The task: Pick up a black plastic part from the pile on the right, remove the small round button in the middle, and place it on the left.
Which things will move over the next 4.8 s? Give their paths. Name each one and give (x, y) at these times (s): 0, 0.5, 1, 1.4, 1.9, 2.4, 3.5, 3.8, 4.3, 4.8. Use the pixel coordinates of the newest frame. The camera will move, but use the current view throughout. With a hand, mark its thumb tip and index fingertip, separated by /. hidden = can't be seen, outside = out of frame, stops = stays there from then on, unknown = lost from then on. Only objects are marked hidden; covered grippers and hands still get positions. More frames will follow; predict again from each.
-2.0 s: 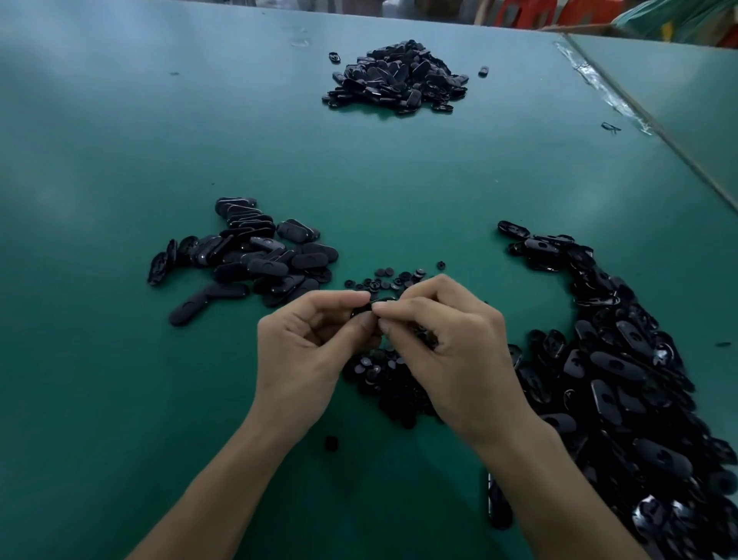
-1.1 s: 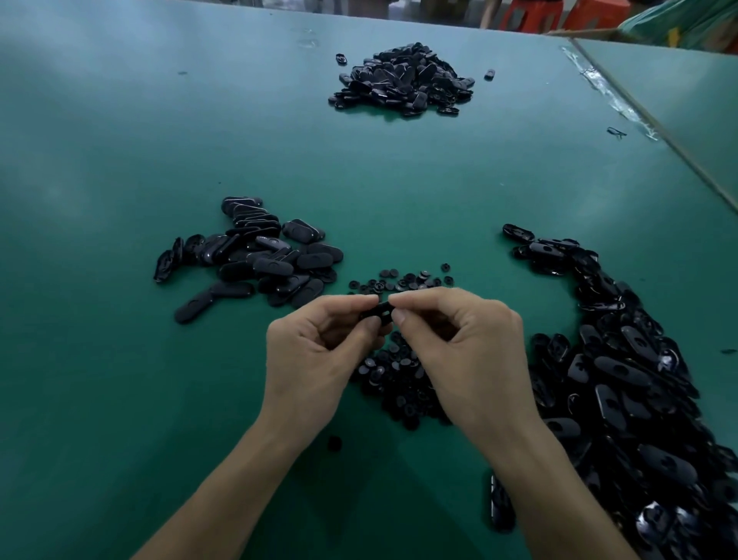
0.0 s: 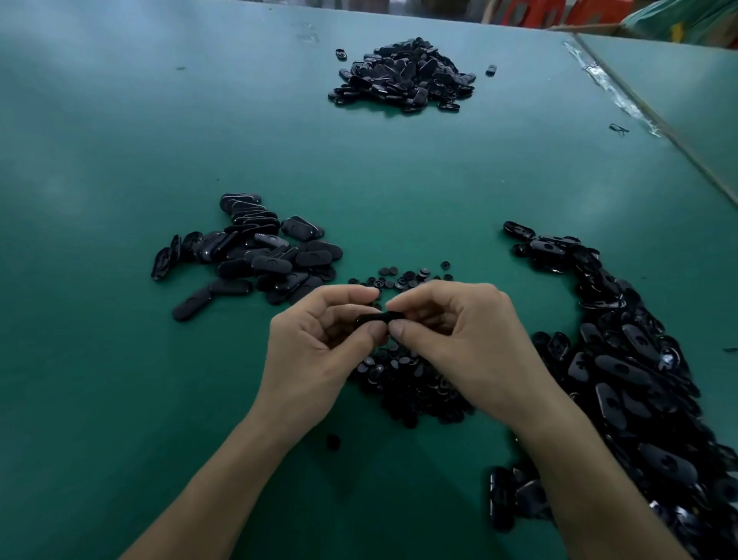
black oval plastic part: (378, 318) (387, 321) (386, 326) (314, 275) (266, 265) (262, 278) stops
black oval plastic part: hidden hidden hidden hidden (512, 358) (437, 318) (356, 293) (356, 295) (370, 306) (371, 307)
left hand: (382, 327)/(377, 296) (387, 333)/(387, 296) (388, 334)/(386, 297) (314, 280)/(308, 263) (267, 274)/(256, 265) (370, 295)/(368, 307) (342, 296)/(343, 281) (343, 297)/(345, 282) (359, 307)/(358, 292) (361, 312)/(359, 297)
right hand: (389, 327)/(383, 310) (393, 330)/(396, 325) (395, 333)/(396, 329) (476, 330)/(479, 303) (492, 350)/(508, 342) (413, 330)/(425, 323) (391, 349)/(395, 330) (390, 346)/(397, 348) (409, 317)/(406, 311) (410, 318)/(418, 311)

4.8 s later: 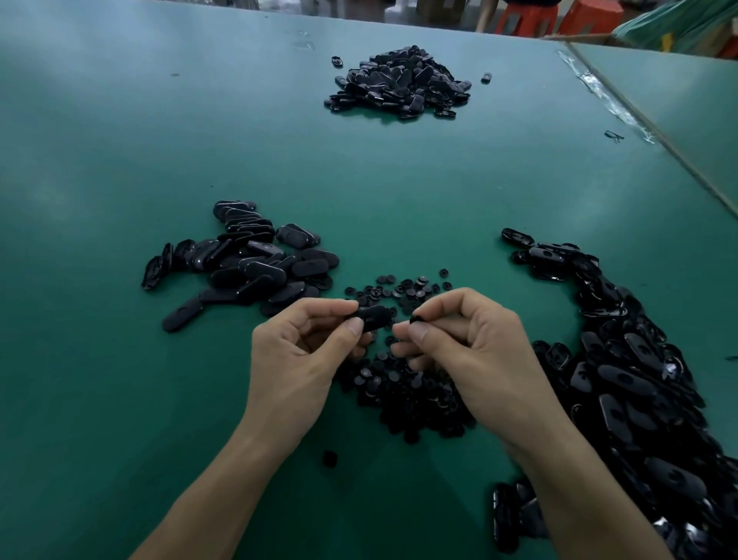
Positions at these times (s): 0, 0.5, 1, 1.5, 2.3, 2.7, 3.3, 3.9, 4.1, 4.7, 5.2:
black oval plastic part: (369, 318) (372, 322) (375, 325) (371, 326) (368, 326) (357, 326) (375, 335) (374, 337) (319, 294) (265, 277) (249, 319)
black oval plastic part: hidden hidden hidden hidden hidden hidden hidden hidden hidden (544, 353) (522, 326)
left hand: (359, 323)/(357, 308) (362, 325)/(361, 310) (367, 329)/(367, 316) (372, 336)/(375, 318) (372, 337)/(371, 320) (363, 329)/(360, 318) (376, 347)/(375, 324) (373, 343)/(371, 318) (317, 295)/(310, 276) (268, 291)/(253, 264) (355, 317)/(355, 311)
right hand: (410, 329)/(418, 322) (416, 329)/(415, 315) (400, 328)/(406, 325) (381, 333)/(379, 331) (376, 334)/(372, 335) (374, 339)/(364, 322) (387, 342)/(383, 335) (394, 339)/(382, 326) (482, 323)/(477, 307) (534, 351)/(527, 327) (519, 326)/(507, 311)

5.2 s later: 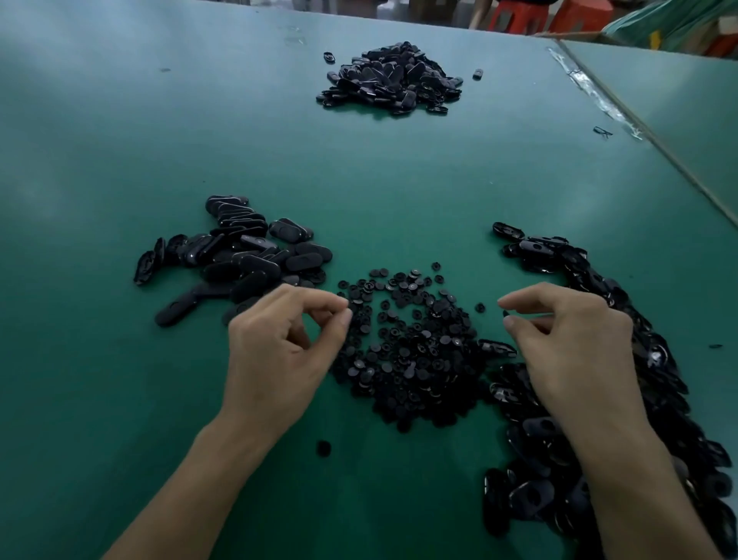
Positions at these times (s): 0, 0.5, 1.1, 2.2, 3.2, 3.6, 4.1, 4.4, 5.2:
black oval plastic part: (511, 316) (386, 326) (375, 325) (353, 302) (359, 309) (364, 309) (365, 316) (364, 318) (367, 327)
small round black button: hidden hidden hidden hidden (404, 325) (389, 321) hidden hidden hidden
left hand: (347, 308)/(346, 302) (381, 329)/(377, 323) (368, 320)/(365, 310) (341, 307)/(342, 293) (350, 317)/(349, 302) (356, 317)/(354, 302) (367, 326)/(366, 307) (366, 327)/(366, 308) (376, 337)/(369, 306)
right hand: (507, 317)/(496, 302) (397, 333)/(407, 315) (404, 320)/(397, 313) (392, 360)/(391, 356) (407, 328)/(390, 316) (387, 327)/(386, 321) (374, 324)/(372, 322) (375, 327)/(371, 324) (380, 327)/(363, 310)

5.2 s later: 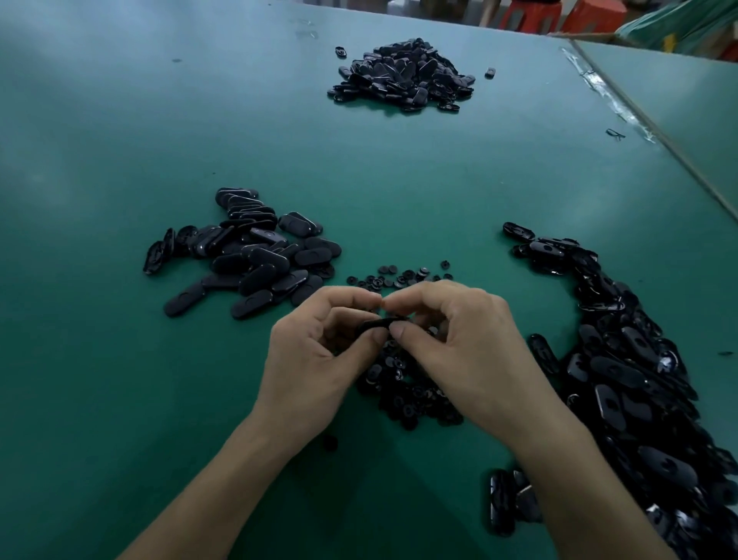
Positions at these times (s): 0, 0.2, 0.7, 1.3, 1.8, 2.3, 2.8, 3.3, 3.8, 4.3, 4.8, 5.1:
black oval plastic part: (379, 323) (383, 324) (384, 324) (357, 307) (276, 285) stops
black oval plastic part: hidden hidden hidden hidden (506, 347) (450, 309) (380, 321) (379, 313) (372, 304) (375, 308) (377, 312) (379, 314)
left hand: (387, 334)/(382, 302) (387, 334)/(379, 303) (385, 337)/(381, 304) (355, 307)/(351, 288) (297, 282)/(292, 271) (346, 289)/(341, 290) (378, 326)/(388, 310) (370, 315)/(373, 301) (360, 306)/(362, 291) (364, 310)/(368, 296) (366, 316)/(366, 299) (370, 320)/(371, 303)
right hand: (391, 323)/(375, 305) (394, 331)/(383, 317) (393, 332)/(388, 325) (434, 324)/(419, 307) (496, 348)/(490, 330) (436, 320)/(437, 306) (392, 328)/(388, 313) (416, 321)/(409, 311) (388, 352)/(388, 349) (411, 336)/(392, 327) (413, 317)/(400, 315) (402, 323)/(404, 315)

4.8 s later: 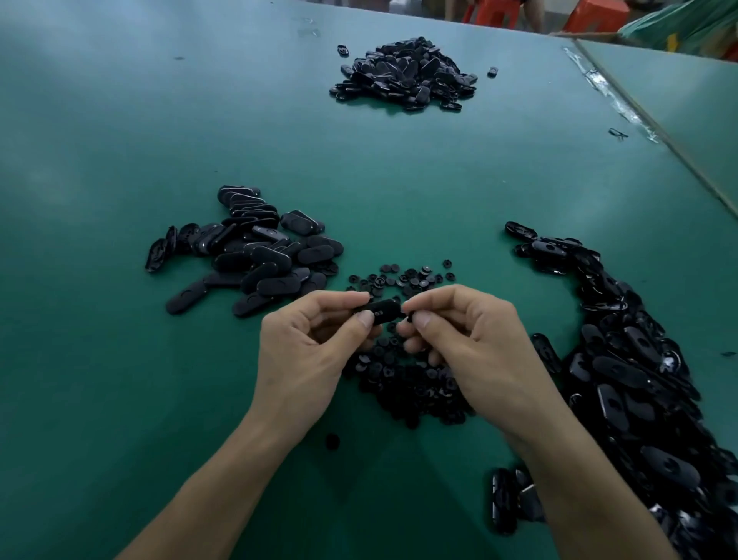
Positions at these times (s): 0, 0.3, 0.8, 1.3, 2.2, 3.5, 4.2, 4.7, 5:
black oval plastic part: (379, 311) (381, 313) (382, 318) (374, 325) (376, 316) (372, 318) (276, 283) (273, 319) (273, 319)
black oval plastic part: hidden hidden hidden hidden hidden hidden (543, 341) (401, 334) (389, 328)
left hand: (368, 315)/(369, 298) (372, 319)/(373, 302) (380, 327)/(382, 306) (382, 334)/(387, 314) (376, 322)/(378, 300) (368, 318)/(365, 299) (271, 270)/(261, 258) (401, 331)/(395, 317) (379, 323)/(379, 318)
right hand: (415, 316)/(402, 314) (404, 322)/(407, 314) (392, 323)/(388, 318) (389, 327)/(377, 324) (387, 321)/(378, 296) (410, 324)/(400, 303) (546, 332)/(536, 327) (406, 336)/(401, 319) (398, 331)/(397, 325)

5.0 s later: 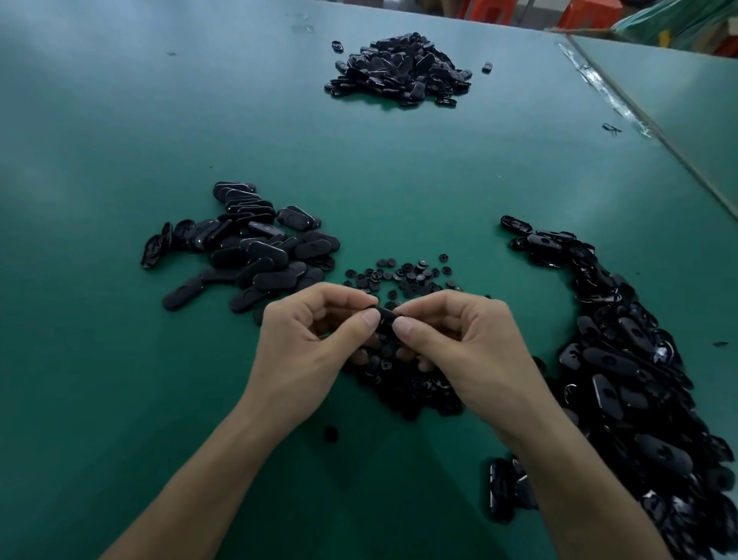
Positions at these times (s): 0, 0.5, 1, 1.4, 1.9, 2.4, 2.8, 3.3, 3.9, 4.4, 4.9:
black oval plastic part: (385, 320) (357, 298) (360, 297) (372, 304) (377, 311) (378, 316) (374, 315) (361, 314) (378, 314) (381, 323) (375, 325)
small round black button: hidden hidden (381, 338) (398, 313) (390, 310) hidden hidden hidden hidden hidden hidden
left hand: (376, 315)/(375, 310) (346, 293)/(350, 278) (348, 296)/(352, 283) (360, 304)/(364, 287) (373, 318)/(377, 295) (378, 322)/(384, 300) (378, 324)/(385, 300) (380, 321)/(375, 297) (380, 326)/(377, 297) (383, 335)/(383, 311) (383, 336)/(376, 314)
right hand: (395, 322)/(394, 316) (396, 329)/(389, 317) (384, 334)/(387, 340) (397, 319)/(395, 313) (388, 315)/(387, 309) (387, 321)/(387, 320) (388, 318)/(380, 317) (381, 321)/(366, 307) (386, 323)/(380, 311) (389, 331)/(388, 330) (385, 330)/(380, 324)

